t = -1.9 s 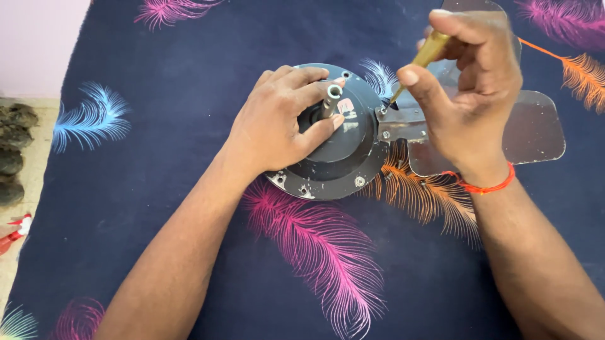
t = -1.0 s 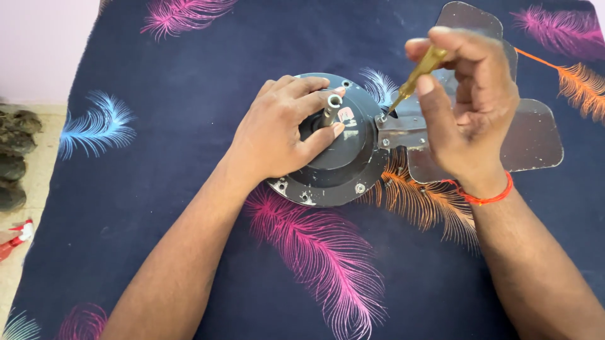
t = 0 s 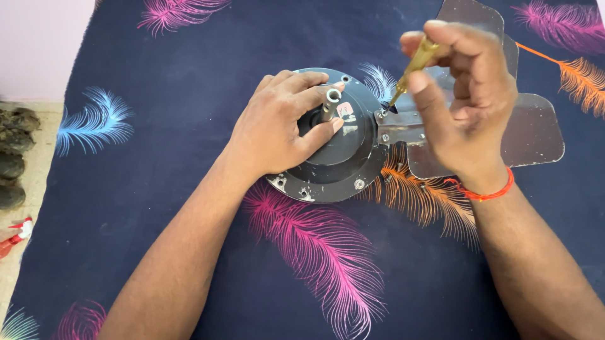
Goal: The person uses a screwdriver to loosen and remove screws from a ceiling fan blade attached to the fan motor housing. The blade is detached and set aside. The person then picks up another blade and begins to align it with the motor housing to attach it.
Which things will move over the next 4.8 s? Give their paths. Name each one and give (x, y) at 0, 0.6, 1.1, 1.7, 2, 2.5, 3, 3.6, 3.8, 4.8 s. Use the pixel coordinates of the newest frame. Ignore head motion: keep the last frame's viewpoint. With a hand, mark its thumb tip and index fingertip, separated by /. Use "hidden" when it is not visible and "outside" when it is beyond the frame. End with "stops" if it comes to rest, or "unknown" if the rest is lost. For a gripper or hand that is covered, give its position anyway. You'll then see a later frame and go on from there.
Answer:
yellow-handled screwdriver: (415, 66) (424, 65) (421, 82) (407, 93) (401, 108) (379, 96) (420, 138) (452, 122) (451, 104) (415, 87)
brown metal fan blade: (484, 133) (484, 133) (484, 133) (484, 133) (492, 149) (487, 141) (494, 104) stops
round dark fan motor housing: (321, 136) (321, 136) (321, 136) (318, 136) (314, 143) (312, 153) (315, 148) (318, 144) stops
left hand: (335, 124)/(335, 89) (335, 124)/(335, 89) (334, 125)/(333, 88) (331, 124)/(330, 92) (327, 132)/(329, 102) (325, 139)/(330, 107) (325, 128)/(324, 101) (336, 124)/(334, 99) (336, 120)/(334, 99) (327, 122)/(327, 101)
right hand: (408, 77)/(441, 33) (416, 71)/(442, 39) (394, 79)/(392, 64) (387, 98)/(383, 83) (381, 114)/(380, 107) (367, 102)/(366, 95) (395, 159)/(378, 140) (432, 125)/(419, 69) (445, 98)/(460, 38) (414, 88)/(432, 59)

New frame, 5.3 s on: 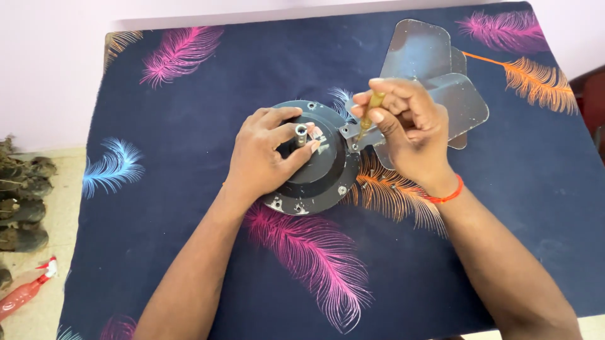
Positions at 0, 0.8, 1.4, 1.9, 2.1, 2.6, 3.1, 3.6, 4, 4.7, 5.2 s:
yellow-handled screwdriver: (371, 112) (370, 113) (381, 116) (378, 120) (372, 122) (372, 121) (377, 112) (375, 118) (372, 124) (373, 119) (384, 117)
right hand: (372, 114)/(378, 85) (378, 118)/(383, 90) (368, 110)/(392, 89) (362, 116)/(386, 93) (373, 118)/(385, 96) (373, 115)/(384, 91) (383, 112)/(393, 87) (375, 119)/(387, 93) (364, 117)/(383, 95) (357, 132)/(381, 97) (368, 112)/(401, 88)

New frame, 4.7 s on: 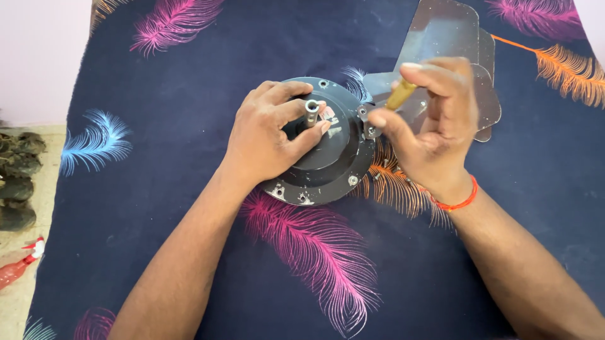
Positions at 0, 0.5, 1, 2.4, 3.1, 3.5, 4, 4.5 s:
yellow-handled screwdriver: (397, 97) (410, 96) (405, 93) (407, 92) (393, 116) (397, 121) (409, 161) (405, 142)
small silver screw: (371, 131) (371, 130) (371, 130) (371, 132) (369, 131) (369, 130) (378, 176) hidden
right hand: (376, 112)/(410, 70) (390, 90)/(434, 61) (397, 92)/(430, 53) (394, 90)/(428, 46) (362, 135)/(380, 132) (377, 132)/(372, 121) (393, 181)/(381, 166) (385, 165)/(400, 127)

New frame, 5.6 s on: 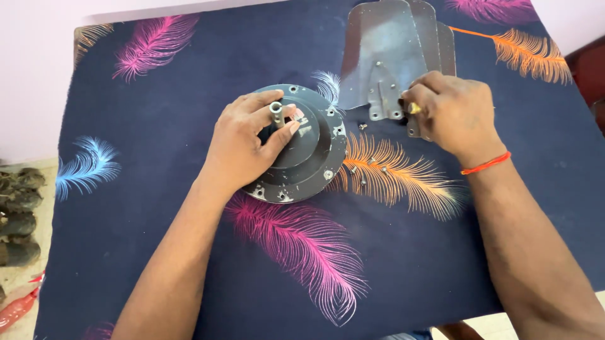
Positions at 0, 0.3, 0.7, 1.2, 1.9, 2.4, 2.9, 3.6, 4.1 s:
yellow-handled screwdriver: (414, 109) (419, 103) (370, 151) (374, 144) (377, 153) (376, 153) (380, 158) stops
brown metal fan blade: (382, 59) (382, 55) (396, 62) stops
round dark fan motor housing: (287, 144) (285, 144) (290, 147) (296, 133) (295, 136) (296, 135) (299, 133) stops
left hand: (293, 127)/(291, 112) (289, 124)/(287, 108) (260, 122)/(228, 89) (250, 112)/(239, 88) (252, 125)/(236, 88) (262, 123)/(238, 84) (267, 121)/(242, 84) (259, 110)/(234, 81) (263, 113)/(233, 81)
right hand: (418, 105)/(410, 98) (417, 105)/(404, 93) (344, 188)/(349, 116) (344, 179)/(354, 111) (347, 174)/(352, 116) stops

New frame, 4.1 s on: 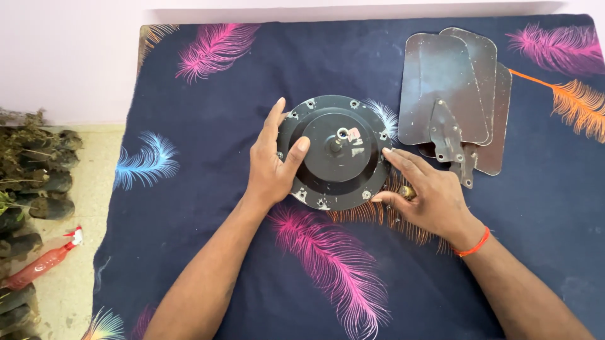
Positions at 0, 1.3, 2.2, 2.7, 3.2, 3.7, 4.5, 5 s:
yellow-handled screwdriver: (406, 193) (410, 192) (463, 170) (422, 218) (433, 155) (476, 142) (453, 142) (451, 135)
brown metal fan blade: (441, 91) (441, 91) (442, 86) (330, 105) (288, 69) (434, 44) (443, 60) (450, 57)
left hand: (305, 141)/(280, 103) (315, 219)/(293, 122) (307, 181)/(281, 111) (316, 198)/(309, 134) (306, 140)/(323, 135) (336, 100)/(355, 89) (354, 98)/(340, 88) (350, 98)/(354, 91)
right hand: (376, 200)/(388, 150) (376, 203)/(394, 150) (467, 141)/(468, 141) (415, 168)/(421, 180) (392, 169)/(389, 123) (462, 110)/(459, 104) (439, 109)/(447, 105) (435, 106)/(444, 100)

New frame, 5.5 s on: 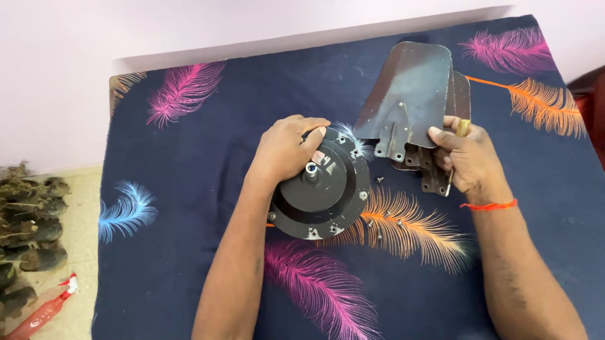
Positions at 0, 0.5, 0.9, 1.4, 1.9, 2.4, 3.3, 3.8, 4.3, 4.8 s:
yellow-handled screwdriver: (458, 149) (462, 134) (448, 132) (451, 131) (453, 127) (448, 127) (446, 127) (448, 126) (449, 129) (447, 134)
brown metal fan blade: (408, 96) (406, 108) (403, 107) (404, 109) (406, 105) (401, 108) (400, 106) (403, 107) (402, 110) (406, 111)
round dark fan motor housing: (317, 184) (318, 187) (318, 187) (318, 187) (318, 187) (318, 187) (318, 187) (320, 190) (318, 199) (321, 197)
left hand: (322, 131)/(326, 123) (326, 134)/(332, 127) (317, 132)/(322, 123) (320, 132)/(325, 123) (318, 133)/(325, 124) (316, 130)/(322, 122) (314, 128)/(320, 120) (295, 130)/(295, 114) (292, 165)/(294, 143) (293, 166)/(296, 144)
right hand: (433, 130)/(433, 123) (440, 125)/(450, 109) (434, 124)/(445, 108) (436, 123)/(447, 106) (435, 120)/(446, 103) (432, 121)/(446, 103) (432, 121)/(445, 103) (432, 122)/(444, 105) stops

